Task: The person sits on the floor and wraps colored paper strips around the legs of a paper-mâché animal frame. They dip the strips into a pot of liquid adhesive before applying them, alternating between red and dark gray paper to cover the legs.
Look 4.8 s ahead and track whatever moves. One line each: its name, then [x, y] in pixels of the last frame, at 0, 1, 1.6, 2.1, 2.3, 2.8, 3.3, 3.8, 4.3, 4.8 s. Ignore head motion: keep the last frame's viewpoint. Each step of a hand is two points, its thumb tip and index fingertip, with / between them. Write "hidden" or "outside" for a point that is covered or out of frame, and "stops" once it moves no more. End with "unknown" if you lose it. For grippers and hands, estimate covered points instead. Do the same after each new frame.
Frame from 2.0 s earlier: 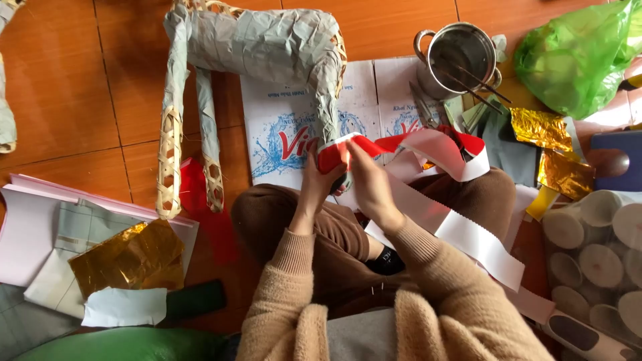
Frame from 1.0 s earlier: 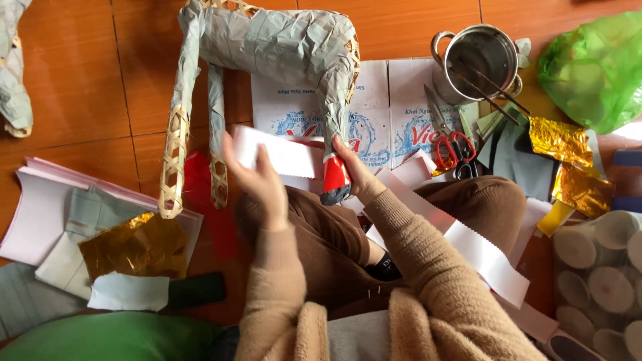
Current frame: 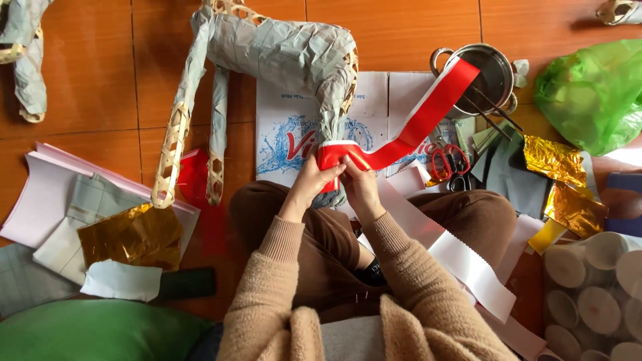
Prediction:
red paper strip with white back: [386, 152] [314, 160] [385, 127] [339, 152] [342, 149] [346, 144] [333, 169] [330, 171] [336, 141] [332, 152]
left hand: [352, 168]/[329, 144] [343, 160]/[297, 129] [373, 131]/[373, 94] [349, 152]/[324, 132] [352, 153]/[328, 136] [345, 146]/[327, 131] [333, 131]/[286, 110] [379, 107]/[374, 47] [344, 132]/[333, 129] [346, 134]/[334, 130]
right hand: [343, 152]/[345, 150] [319, 139]/[322, 151] [357, 156]/[359, 148] [346, 142]/[340, 149] [374, 140]/[373, 143] [331, 145]/[333, 142] [325, 134]/[327, 138] [332, 124]/[333, 112] [385, 108]/[385, 111] [321, 177]/[338, 157]

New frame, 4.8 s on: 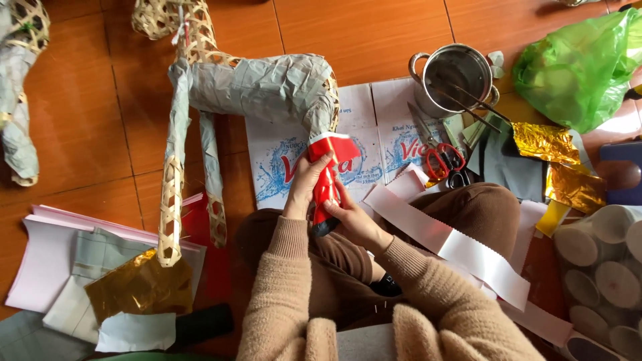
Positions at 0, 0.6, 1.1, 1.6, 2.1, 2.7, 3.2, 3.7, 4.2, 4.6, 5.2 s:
red paper strip with white back: [327, 170] [325, 179] [333, 183] [331, 170] [329, 173] [329, 177] [327, 173] [326, 171] [329, 169] [330, 170] [328, 163]
thin glue stick: [471, 111] [471, 111] [471, 111] [471, 111] [471, 111] [429, 111] [386, 114] [326, 141] [339, 131] [332, 140] [470, 88]
left hand: [337, 151]/[325, 148] [340, 159]/[313, 142] [335, 143]/[312, 138] [280, 123]/[244, 111] [308, 115]/[288, 100] [318, 121]/[304, 105] [299, 101]/[295, 102] [279, 115]/[288, 112] [283, 115]/[290, 113] [266, 127]/[290, 113] [266, 118]/[289, 95]
right hand: [320, 198]/[333, 174] [329, 170]/[335, 145] [318, 111]/[313, 127] [316, 114]/[313, 130] [382, 113]/[382, 109] [421, 141]/[427, 127] [402, 137]/[394, 131] [355, 155]/[347, 149] [372, 154]/[365, 144] [354, 154]/[348, 151] [484, 110]/[486, 107]

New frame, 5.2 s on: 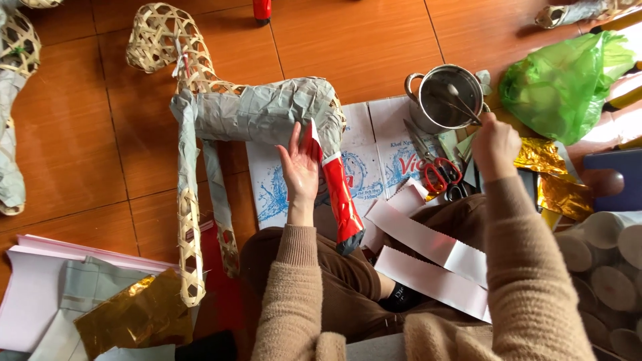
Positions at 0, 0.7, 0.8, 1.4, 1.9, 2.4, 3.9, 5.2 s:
paper-mâché bamboo horse frame: [257, 112] [256, 113] [255, 112] [258, 114] [256, 114] [258, 115] [267, 128] [320, 79]
red paper strip with white back: [337, 189] [338, 191] [339, 192] [341, 186] [341, 186] [340, 188] [337, 177] [400, 120]
left hand: [274, 145]/[295, 121] [276, 144]/[298, 119] [279, 144]/[297, 121] [338, 163]/[328, 160] [335, 166]/[315, 154] [334, 164]/[316, 151] [204, 289]/[186, 279] [263, 194]/[264, 189]
right hand: [482, 129]/[485, 126] [327, 133]/[335, 138] [328, 130]/[335, 136] [324, 123]/[333, 128] [327, 126]/[337, 127] [309, 147]/[318, 95] [359, 226]/[356, 208] [398, 79]/[400, 75]

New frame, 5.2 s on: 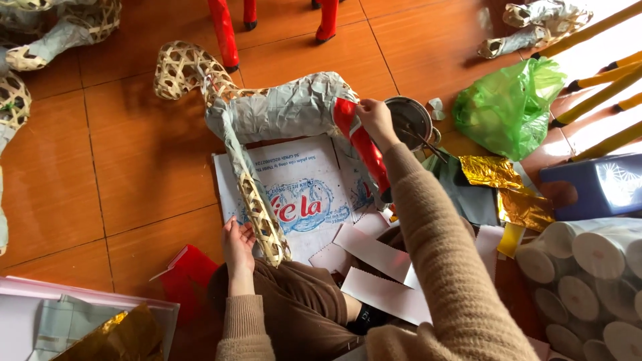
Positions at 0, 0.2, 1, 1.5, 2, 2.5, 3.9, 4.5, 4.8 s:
dark gray paper sheet: hidden hidden hidden hidden hidden [466, 186] [297, 240] [317, 258] [321, 255]
dark gray paper sheet: hidden hidden hidden hidden hidden hidden [329, 244] [448, 216] [513, 232]
left hand: [231, 220]/[234, 215] [236, 219]/[236, 213] [244, 217]/[242, 211] [252, 217]/[250, 208] [263, 214]/[263, 211] [263, 215]/[255, 211] [282, 231]/[276, 226] [295, 242]/[277, 225] [293, 247]/[276, 223]
right hand: [355, 107]/[357, 103] [353, 102]/[358, 101] [359, 104]/[367, 106] [508, 161]/[521, 154] [497, 213]/[512, 207] [498, 209]/[514, 204] [332, 252]/[333, 209] [471, 209]/[468, 200] [534, 232]/[566, 216]

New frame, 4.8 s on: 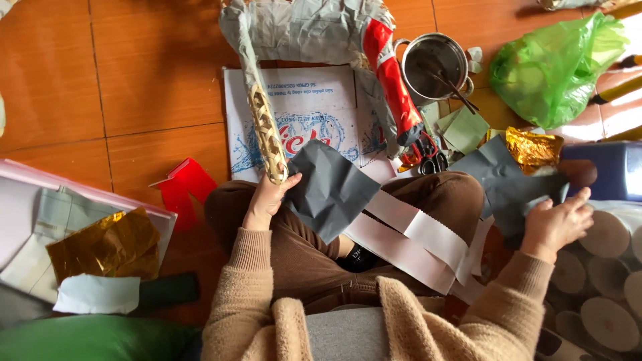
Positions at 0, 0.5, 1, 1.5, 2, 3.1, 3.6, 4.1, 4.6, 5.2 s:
dark gray paper sheet: [327, 190] [297, 204] [276, 183] [268, 182] [260, 165] [274, 158] [277, 158] [280, 152] [270, 151] [261, 157]
dark gray paper sheet: [527, 201] [496, 195] stops
left hand: [300, 176]/[285, 150] [266, 195]/[256, 177] [246, 202]/[271, 196] [236, 162]/[262, 173] [271, 181]/[248, 162] [263, 123]/[249, 126] [275, 127]/[250, 118] [278, 135]/[259, 126] [271, 128]/[259, 125] [264, 119]/[260, 122]
right hand: [550, 203]/[591, 190] [317, 194]/[318, 191] [291, 179]/[295, 173] [311, 191]/[290, 148] [273, 152]/[274, 149] [260, 136]/[261, 112] [287, 117]/[284, 112] [277, 152]/[288, 162] [270, 136]/[276, 137] [262, 138]/[257, 124]

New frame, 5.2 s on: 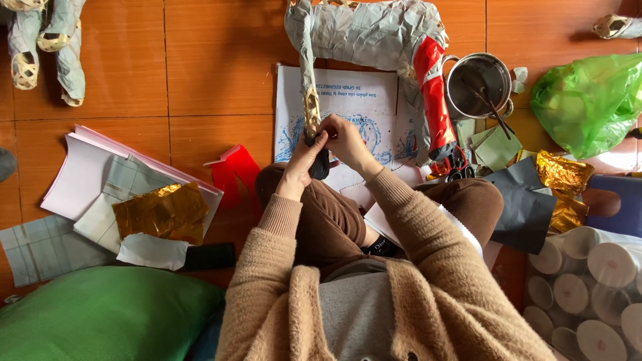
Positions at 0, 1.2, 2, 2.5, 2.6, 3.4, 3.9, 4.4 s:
paper-mâché bamboo horse frame: [361, 35] [388, 21] [386, 24] [367, 26] [361, 30] [342, 37] [351, 38] [354, 37]
red paper strip with white back: [449, 221] [446, 202] [510, 182] [498, 163] [450, 163] [374, 184] [385, 176] [393, 167]
dark gray paper sheet: [319, 158] [320, 160] [320, 165] [317, 155] [317, 157] [309, 169] stops
left hand: [330, 128]/[321, 127] [332, 138]/[329, 151] [330, 142]/[319, 130] [323, 123]/[318, 127] [319, 122]/[317, 130] [302, 142]/[303, 145] [301, 141]/[302, 143] [301, 148]/[282, 134]
right hand: [322, 141]/[319, 128] [384, 178]/[383, 175] [447, 94]/[453, 80] [433, 116]/[439, 90] [392, 128]/[389, 112] [313, 162]/[296, 142] [333, 151]/[333, 154] [330, 145]/[337, 135]

